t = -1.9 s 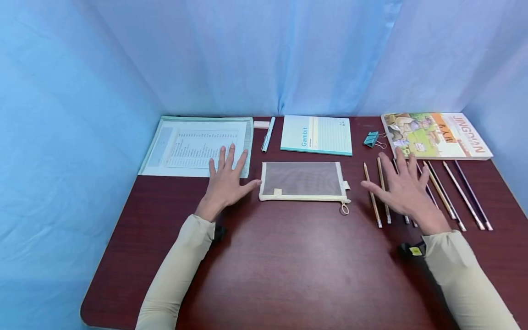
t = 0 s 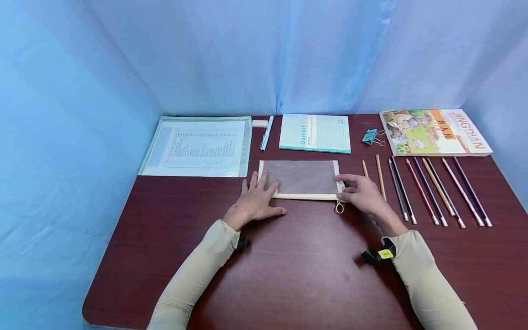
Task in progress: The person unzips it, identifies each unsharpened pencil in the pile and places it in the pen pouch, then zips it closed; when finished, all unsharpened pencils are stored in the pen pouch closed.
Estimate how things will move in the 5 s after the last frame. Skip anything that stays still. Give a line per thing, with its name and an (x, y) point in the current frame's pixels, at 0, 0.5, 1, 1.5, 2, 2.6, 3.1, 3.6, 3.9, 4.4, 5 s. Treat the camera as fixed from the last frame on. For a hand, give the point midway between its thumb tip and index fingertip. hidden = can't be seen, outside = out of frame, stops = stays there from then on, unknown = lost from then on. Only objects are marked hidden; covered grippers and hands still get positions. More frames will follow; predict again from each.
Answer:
left hand: (287, 193) (332, 214) (337, 211) (335, 208) (324, 205) (295, 201) (279, 199) (254, 193) (250, 194) (272, 195) (281, 190)

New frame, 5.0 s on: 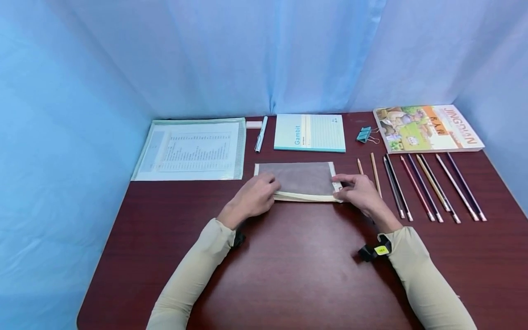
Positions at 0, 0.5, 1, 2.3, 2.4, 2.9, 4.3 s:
mesh zipper pen pouch: (295, 182) (293, 186) (282, 193) stops
yellow unsharpened pencil: (378, 185) (378, 185) (378, 185) (376, 185) (377, 185) (359, 181) (298, 195)
left hand: (277, 191) (281, 201) (282, 207) (294, 201) (294, 200) (294, 199) (298, 197)
right hand: (336, 187) (334, 186) (356, 174) (379, 190) (379, 190) (361, 177) (301, 183)

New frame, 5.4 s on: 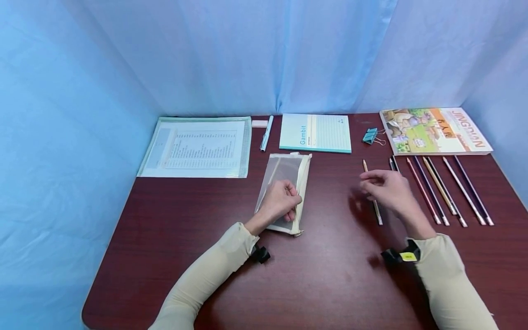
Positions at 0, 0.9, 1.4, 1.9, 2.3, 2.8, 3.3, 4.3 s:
black striped unsharpened pencil: (405, 190) (405, 190) (409, 190) (409, 181) (384, 187) (342, 195) (313, 196) hidden
right hand: (363, 180) (410, 185) (413, 191) (402, 178) (386, 179) (344, 186) (314, 185) (305, 180)

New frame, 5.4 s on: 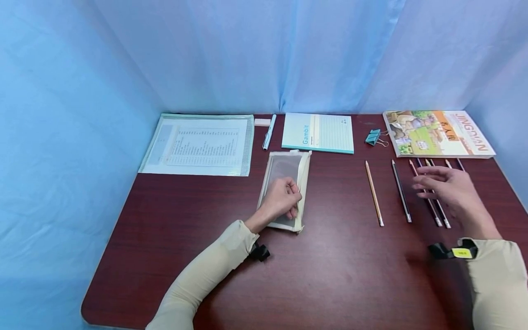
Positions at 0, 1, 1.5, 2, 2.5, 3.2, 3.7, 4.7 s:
blue striped unsharpened pencil: (432, 192) (434, 193) (439, 185) (412, 186) (383, 187) (334, 195) (312, 193) hidden
right hand: (417, 174) (440, 190) (441, 184) unknown

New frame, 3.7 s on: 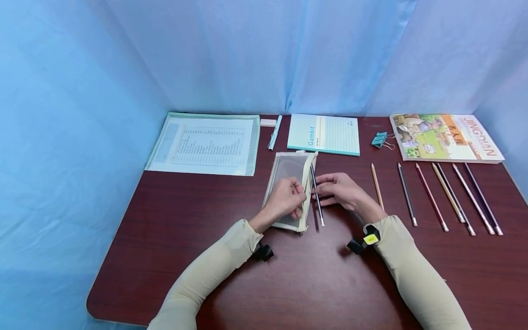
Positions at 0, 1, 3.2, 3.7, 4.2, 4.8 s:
black striped unsharpened pencil: (455, 199) (455, 199) hidden hidden (449, 188) (405, 190)
right hand: (318, 185) (346, 178) unknown

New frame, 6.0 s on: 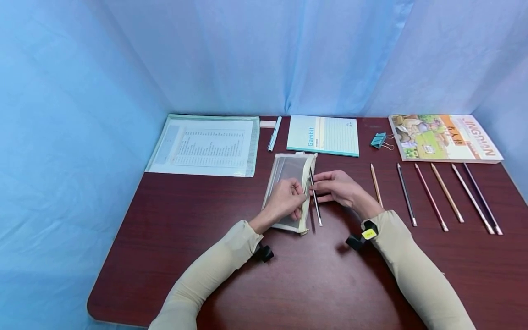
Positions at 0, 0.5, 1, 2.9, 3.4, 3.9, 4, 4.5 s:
dark purple unsharpened pencil: (483, 198) (483, 198) (483, 198) hidden hidden hidden (463, 185) (425, 184)
right hand: (315, 183) (311, 180) (355, 175) unknown

